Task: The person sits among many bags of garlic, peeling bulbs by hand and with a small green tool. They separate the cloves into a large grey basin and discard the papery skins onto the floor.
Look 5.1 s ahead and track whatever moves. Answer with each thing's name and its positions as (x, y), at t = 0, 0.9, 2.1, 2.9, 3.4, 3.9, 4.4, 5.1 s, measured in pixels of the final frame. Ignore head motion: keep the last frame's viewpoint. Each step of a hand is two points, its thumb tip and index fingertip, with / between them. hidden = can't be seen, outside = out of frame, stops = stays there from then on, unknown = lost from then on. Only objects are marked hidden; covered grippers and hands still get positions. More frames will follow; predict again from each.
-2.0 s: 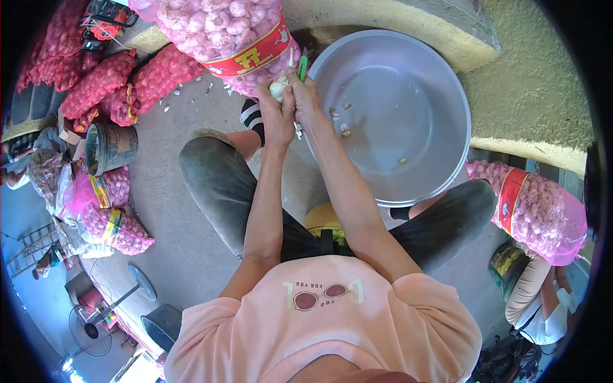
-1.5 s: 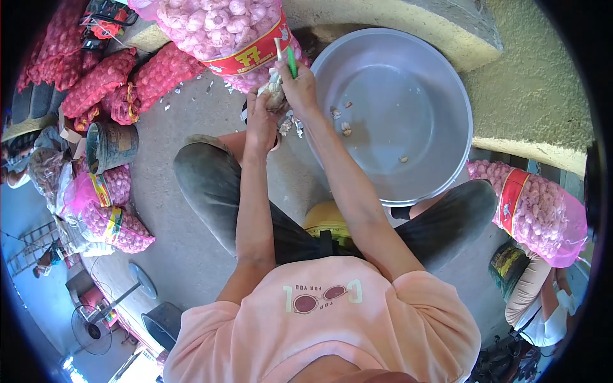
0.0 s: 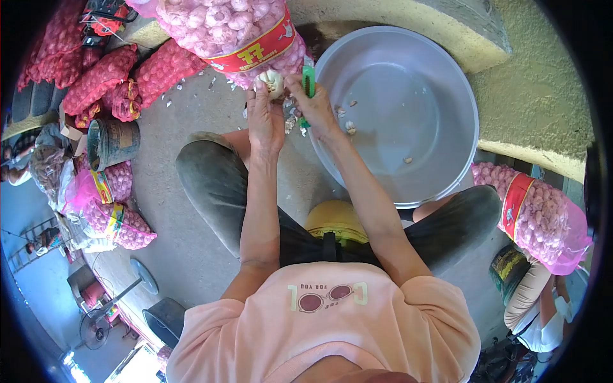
small green cutter knife: (307, 91) (296, 98) (326, 115) (302, 87) (296, 92) (288, 99) (293, 98) (314, 121)
right hand: (291, 78)/(286, 86) (288, 100)/(286, 79) (306, 84)/(298, 69) (290, 86)/(296, 88) (291, 89)/(295, 86) (280, 98)/(280, 78) (285, 94)/(281, 75) (290, 86)/(274, 78)

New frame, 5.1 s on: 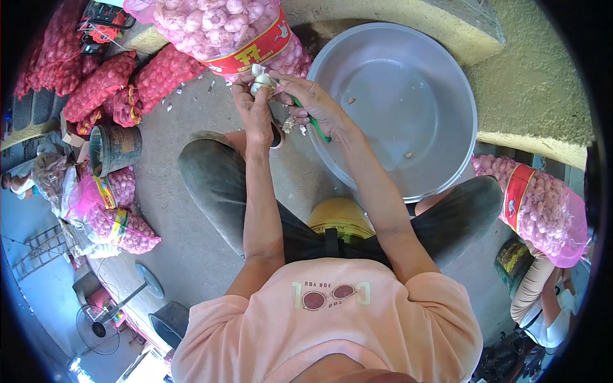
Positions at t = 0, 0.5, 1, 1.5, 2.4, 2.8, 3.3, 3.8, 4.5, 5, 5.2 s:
white garlic bulb: (262, 84) (268, 87) (256, 89) (255, 83) (256, 81) (257, 83) (253, 81) stops
small green cutter knife: (310, 117) (311, 109) (297, 103) (283, 97) (285, 91) (298, 105) (279, 97) stops
left hand: (264, 85)/(254, 76) (261, 84)/(260, 74) (244, 88)/(255, 80) (247, 87)/(248, 78) (252, 85)/(247, 78) (243, 86)/(249, 74) (242, 84)/(247, 76) (242, 86)/(246, 77) (244, 84)/(241, 82) stops
right hand: (285, 84)/(270, 78) (286, 71)/(275, 66) (273, 80)/(269, 71) (270, 94)/(267, 75) (272, 83)/(267, 67) (274, 71)/(263, 72) (268, 95)/(271, 75) (270, 94)/(269, 74) (269, 96)/(266, 74) stops

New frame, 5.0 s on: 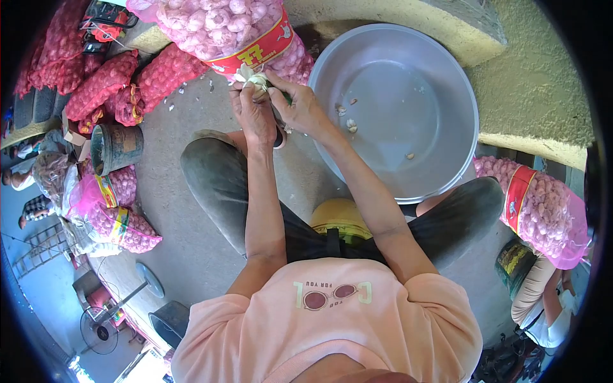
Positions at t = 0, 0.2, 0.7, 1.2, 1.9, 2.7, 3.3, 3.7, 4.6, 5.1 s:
white garlic bulb: (256, 84) (253, 84) (252, 88) (249, 88) (248, 88) (246, 89) (243, 91) (245, 89) (248, 86) (248, 85)
small green cutter knife: (284, 96) (282, 97) (297, 108) (277, 100) (277, 93) (276, 93) (294, 111) (288, 104) (276, 87) (290, 98)
left hand: (249, 84)/(245, 83) (248, 85)/(243, 83) (237, 87)/(241, 76) (233, 90)/(236, 78) (237, 89)/(235, 83) (232, 90)/(236, 80) (230, 91)/(231, 79) (234, 89)/(237, 76) (235, 84)/(239, 70) (237, 85)/(239, 69)
right hand: (274, 93)/(270, 75) (270, 91)/(266, 75) (273, 72)/(261, 67) (263, 95)/(255, 81) (264, 90)/(256, 79) (259, 93)/(251, 76) (265, 76)/(256, 67) (255, 88)/(253, 76) (259, 90)/(250, 68) (261, 82)/(251, 70)

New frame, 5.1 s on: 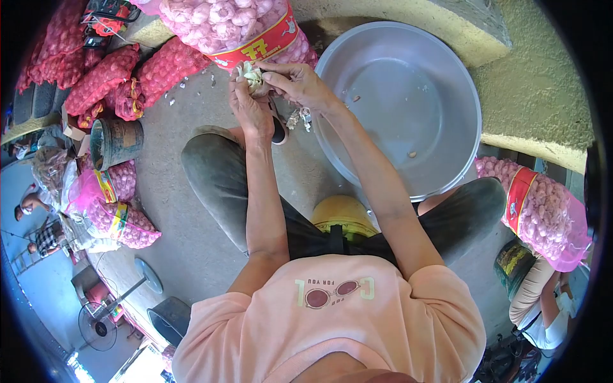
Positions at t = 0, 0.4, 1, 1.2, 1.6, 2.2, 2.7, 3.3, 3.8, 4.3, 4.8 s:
small green cutter knife: (295, 93) (305, 100) (281, 92) (281, 90) (280, 90) (281, 89) (298, 110) (285, 119) (286, 112) (266, 92) (266, 89)
left hand: (241, 79)/(244, 63) (237, 83)/(244, 66) (242, 79)/(243, 75) (243, 78)/(241, 77) (244, 78)/(241, 79) (251, 77)/(244, 77) (233, 79)/(235, 74) (232, 84)/(236, 83) (236, 84)/(233, 80) (234, 84)/(233, 77) (242, 85)/(233, 74)
right hand: (266, 77)/(257, 64) (274, 69)/(264, 64) (266, 89)/(263, 71) (266, 90)/(262, 72) (266, 90)/(260, 74) (269, 84)/(260, 71) (277, 74)/(266, 69) (254, 83)/(245, 72) (268, 75)/(256, 72) (252, 91)/(250, 83) (257, 90)/(253, 75)

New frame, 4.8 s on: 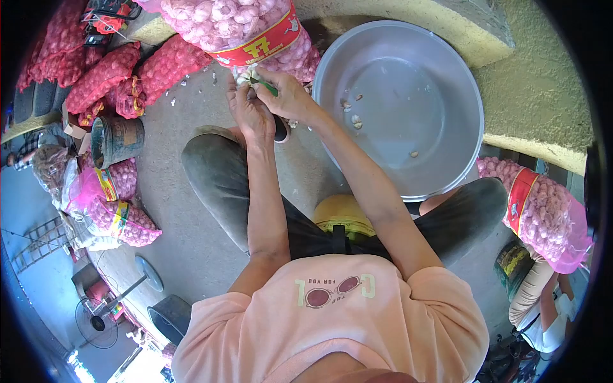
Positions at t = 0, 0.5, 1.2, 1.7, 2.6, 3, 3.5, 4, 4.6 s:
white garlic bulb: (247, 79) (245, 81) (245, 82) (246, 81) (251, 84) (250, 83) (248, 92) (262, 97) (262, 97)
small green cutter knife: (268, 87) (269, 89) (270, 90) (271, 88) (287, 103) (283, 77) (284, 81) (278, 82) (285, 95)
left hand: (244, 83)/(235, 73) (245, 85)/(232, 76) (243, 84)/(234, 73) (244, 82)/(235, 73) (247, 83)/(236, 76) (245, 86)/(235, 76) (240, 86)/(235, 84) (258, 90)/(250, 90) (257, 91)/(246, 94)
right hand: (259, 88)/(256, 73) (260, 89)/(257, 70) (261, 89)/(253, 72) (263, 88)/(256, 67) (265, 77)/(257, 70) (261, 75)/(263, 74) (277, 82)/(282, 82) (264, 86)/(274, 89) (279, 100)/(284, 97)

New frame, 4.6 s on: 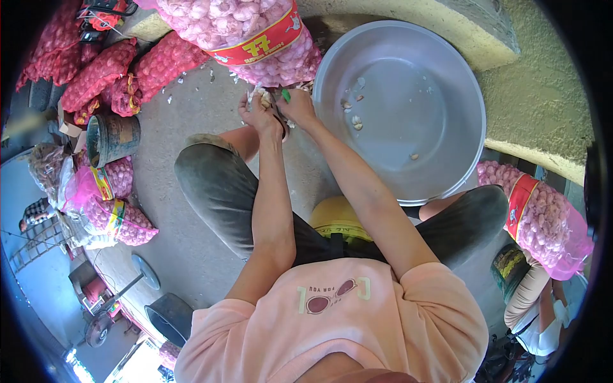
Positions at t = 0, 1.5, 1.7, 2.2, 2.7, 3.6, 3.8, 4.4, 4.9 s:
white garlic bulb: (262, 98) (256, 89) (257, 87) (264, 85) (269, 83) (286, 75) (285, 76) (263, 71) (274, 72)
small green cutter knife: (285, 96) (314, 121) (362, 104) hidden hidden hidden hidden hidden hidden
left hand: (256, 92)/(245, 94) (244, 86)/(239, 86) (245, 84)/(241, 85) (254, 80)/(248, 81) (260, 79)/(254, 77) (280, 71)/(272, 69) (279, 71)/(272, 71) (255, 69)/(251, 64) (266, 71)/(259, 67)
right hand: (279, 101)/(284, 98) (298, 97)/(301, 104) (361, 78)/(355, 84) outside outside (417, 77)/(420, 75) (413, 92)/(413, 89) (283, 106)/(283, 102) (350, 87)/(352, 78)

